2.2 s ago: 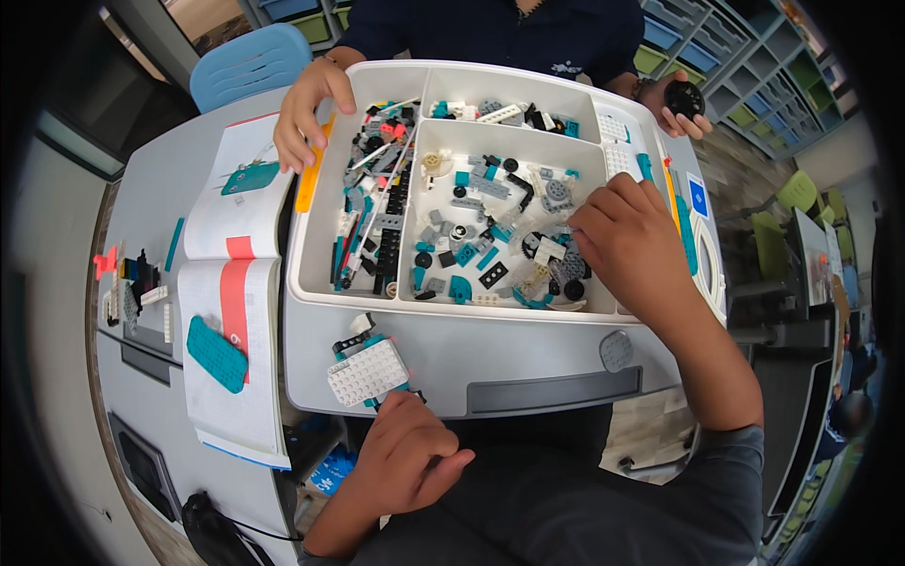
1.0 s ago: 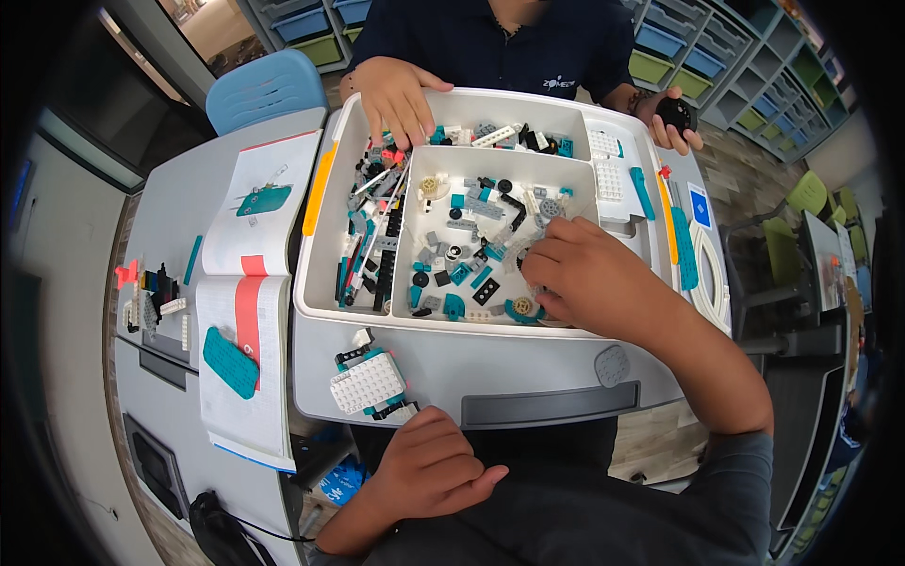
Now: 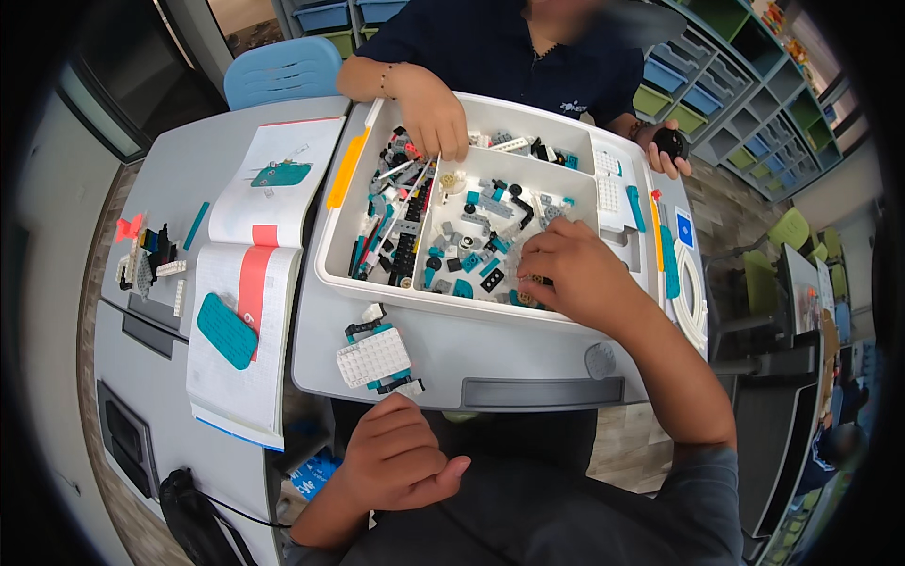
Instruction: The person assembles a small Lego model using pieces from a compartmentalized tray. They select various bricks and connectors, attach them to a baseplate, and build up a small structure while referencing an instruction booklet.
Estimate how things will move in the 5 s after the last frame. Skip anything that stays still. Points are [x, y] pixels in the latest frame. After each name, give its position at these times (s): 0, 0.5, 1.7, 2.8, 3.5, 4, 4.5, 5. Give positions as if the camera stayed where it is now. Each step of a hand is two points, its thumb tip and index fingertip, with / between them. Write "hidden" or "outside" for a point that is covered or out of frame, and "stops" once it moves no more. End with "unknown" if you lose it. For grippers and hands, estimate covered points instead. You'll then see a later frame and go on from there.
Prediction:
left hand: [461, 456]/[430, 468] [471, 456]/[453, 466] [656, 467]/[636, 500] outside outside outside outside/[450, 563] outside/[446, 565]
right hand: [531, 290]/[533, 277] [498, 541]/[516, 503] outside outside outside outside/[611, 546] [651, 280]/[669, 254] [656, 270]/[674, 253]

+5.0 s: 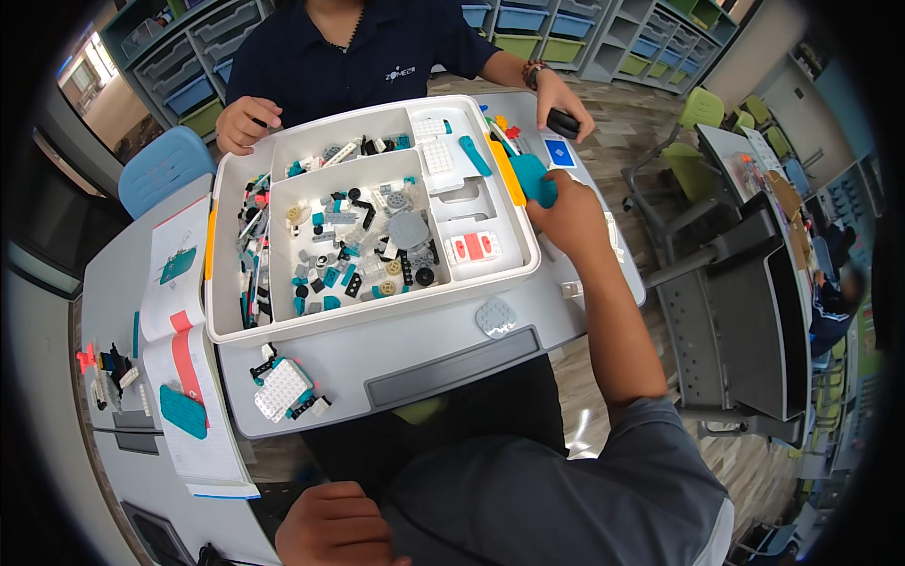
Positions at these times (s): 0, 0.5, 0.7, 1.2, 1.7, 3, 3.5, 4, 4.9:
teal rounded Lego plate: [534, 178] [583, 194] [568, 201] [561, 206] stops
clear plastic Lego piece: hidden hidden hidden hidden hidden hidden [170, 356] [175, 371] [185, 392]
left hand: [412, 555]/[371, 558] [404, 529]/[374, 535] [422, 519]/[386, 530] [339, 509]/[307, 525] [335, 428]/[303, 447] [427, 264]/[436, 245] [189, 352]/[173, 330] [191, 393]/[181, 378] [315, 426]/[277, 405]
right hand: [536, 203]/[553, 179] [580, 212]/[594, 192] [577, 221]/[589, 197] [595, 226]/[604, 207] [573, 270]/[571, 258] [556, 273]/[560, 269] [562, 263]/[563, 258] [565, 262]/[564, 257] [349, 405]/[334, 380]

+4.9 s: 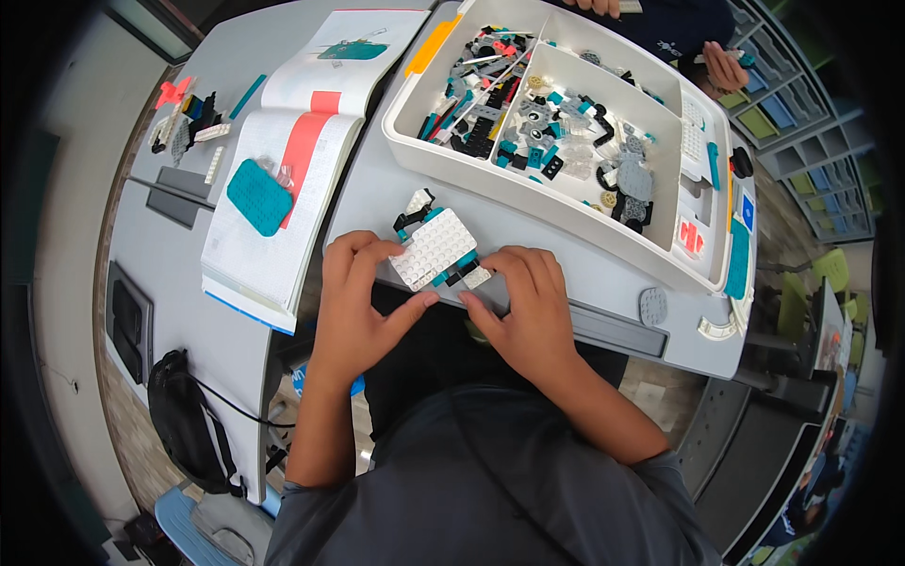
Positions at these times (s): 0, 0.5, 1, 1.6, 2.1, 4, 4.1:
white and teal Lego hub assembly: [433, 248] [452, 240] [454, 241] [463, 242] [461, 235] [456, 238] [454, 239]
black Lego connector beam: [462, 272] [475, 273] [478, 278] [478, 281] hidden [551, 276] [548, 279]
small white Lego brick with black tile: [477, 277] [483, 280] [490, 287] [493, 288] hidden [535, 295] [531, 297]
left hand: [424, 295]/[402, 249] [444, 284]/[471, 250] [451, 280]/[475, 252] [453, 290]/[475, 251] [446, 289]/[471, 244] [445, 302]/[444, 254] [448, 308]/[443, 260]
right hand: [475, 296]/[488, 262] [476, 284]/[489, 265] [482, 288]/[495, 271] [484, 290]/[497, 264] [482, 301]/[471, 278] [552, 277]/[571, 260] [550, 281]/[571, 264]

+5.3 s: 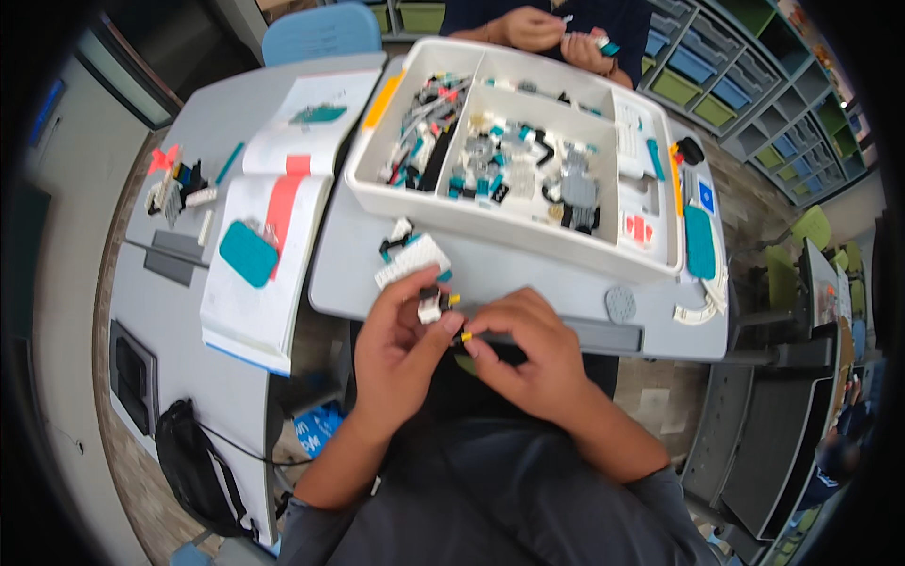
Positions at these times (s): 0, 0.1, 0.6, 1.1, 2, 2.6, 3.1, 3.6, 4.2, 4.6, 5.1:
black Lego connector beam: [450, 317] [456, 313] [465, 333] [461, 344] [465, 356] [454, 350] [399, 305] [413, 277] [412, 292] [383, 313] [383, 315]
small white Lego brick with black tile: [430, 307] [434, 296] [449, 317] [445, 320] [441, 327] [438, 322] [389, 278] [428, 269] [431, 282] [402, 307] [402, 311]
short yellow Lego axle: [465, 337] [470, 331] [474, 360] [469, 364] [475, 366] [458, 357] [501, 320] [519, 291] [541, 278] hidden hidden
short yellow Lego axle: [454, 299] [460, 291] [475, 318] [471, 323] hidden hidden [415, 303] [435, 278] [430, 290] [398, 311] [401, 314]
left hand: [451, 320]/[435, 267] [458, 318]/[435, 256] [462, 360]/[453, 288] [433, 366]/[424, 293] [464, 391]/[458, 352] [456, 366]/[450, 338] [398, 323]/[394, 289] [387, 293]/[403, 262] [386, 305]/[395, 283] [354, 317]/[368, 306] [356, 317]/[370, 308]
right hand: [474, 346]/[476, 326] [479, 346]/[479, 322] [476, 363]/[481, 350] [468, 366]/[474, 354] [472, 371]/[478, 357] [456, 378]/[466, 363] [495, 337]/[503, 327] [519, 307]/[532, 296] [541, 292]/[548, 288] [476, 99]/[484, 92] [470, 165]/[477, 148]

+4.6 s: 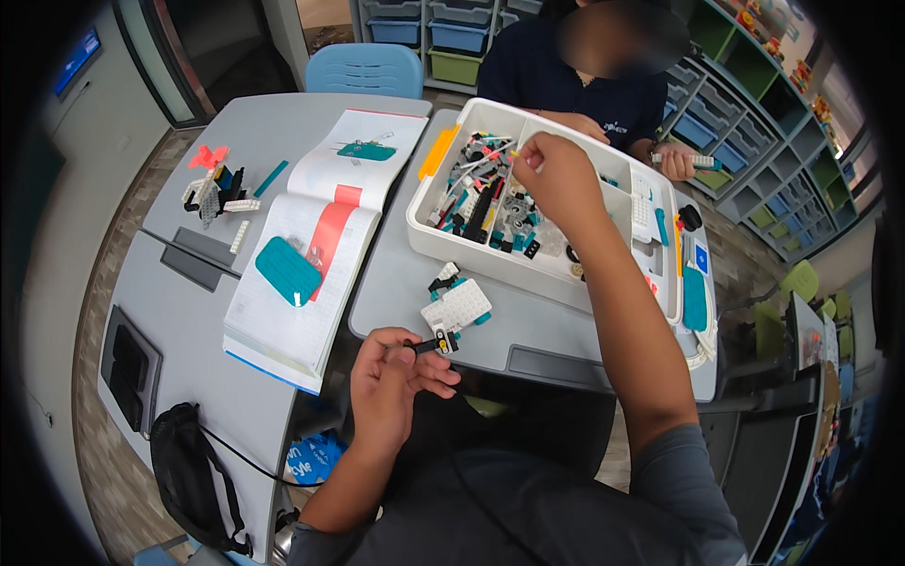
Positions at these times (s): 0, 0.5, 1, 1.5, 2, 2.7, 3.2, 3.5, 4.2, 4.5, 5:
black Lego connector beam: [428, 345] [426, 346] [499, 365] [503, 370] [495, 362] [407, 331] [470, 354] [481, 354] [506, 353] [505, 350] [569, 322]
small white Lego brick with black tile: [447, 341] [446, 345] [493, 345] [484, 365] [476, 365] [389, 322] [448, 362] [481, 374] [490, 363] [489, 359] [455, 336]
short yellow Lego axle: [443, 344] [445, 347] [507, 360] [502, 359] [497, 360] hidden hidden hidden hidden hidden hidden
left hand: [402, 346]/[414, 337] [403, 347]/[415, 339] [483, 385]/[480, 363] [483, 380]/[485, 351] [485, 374]/[486, 350] [398, 333]/[398, 306] [451, 364]/[450, 347] [477, 373]/[483, 355] [477, 356]/[490, 343] [485, 355]/[491, 340] [448, 337]/[450, 325]
right hand: [520, 164]/[527, 159] [518, 223]/[525, 210] [510, 372]/[515, 353] [507, 366]/[509, 353] [504, 362]/[506, 347] [504, 133]/[500, 119] [460, 391]/[467, 360] [481, 391]/[480, 396] [487, 370]/[487, 382] [487, 365]/[486, 375] [555, 332]/[539, 349]

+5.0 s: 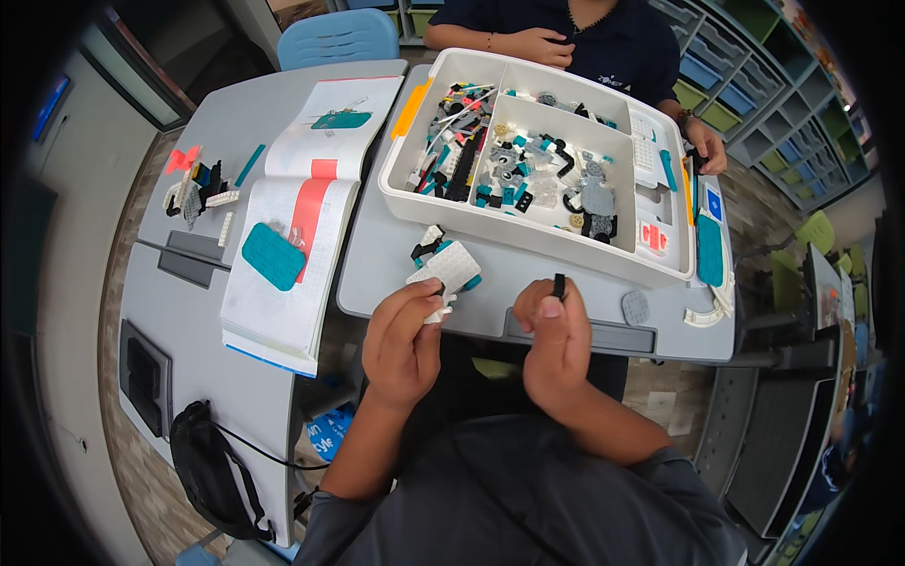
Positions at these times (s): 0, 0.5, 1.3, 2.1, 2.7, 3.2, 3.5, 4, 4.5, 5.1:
black Lego connector beam: [559, 289] [559, 256] [580, 169] [555, 216] stops
small white Lego brick with black tile: [438, 308] [402, 311] [433, 321] [438, 322] [443, 334] [494, 360] [488, 346] [488, 342] [485, 336] [507, 348]
left hand: [432, 310]/[430, 297] [389, 314]/[400, 288] [419, 327]/[431, 297] [449, 349]/[432, 288] [440, 344]/[447, 312] [491, 377]/[498, 328] [487, 365]/[495, 326] [483, 356]/[493, 324] [479, 349]/[490, 319] [502, 368]/[512, 330]
right hand: [548, 297]/[533, 316] [556, 264]/[545, 246] [590, 180]/[587, 164] [582, 231]/[578, 187] [581, 212]/[582, 179] [511, 381]/[499, 342] [503, 373]/[497, 344] [495, 365]/[497, 341] [493, 359]/[497, 337] [507, 365]/[517, 347]

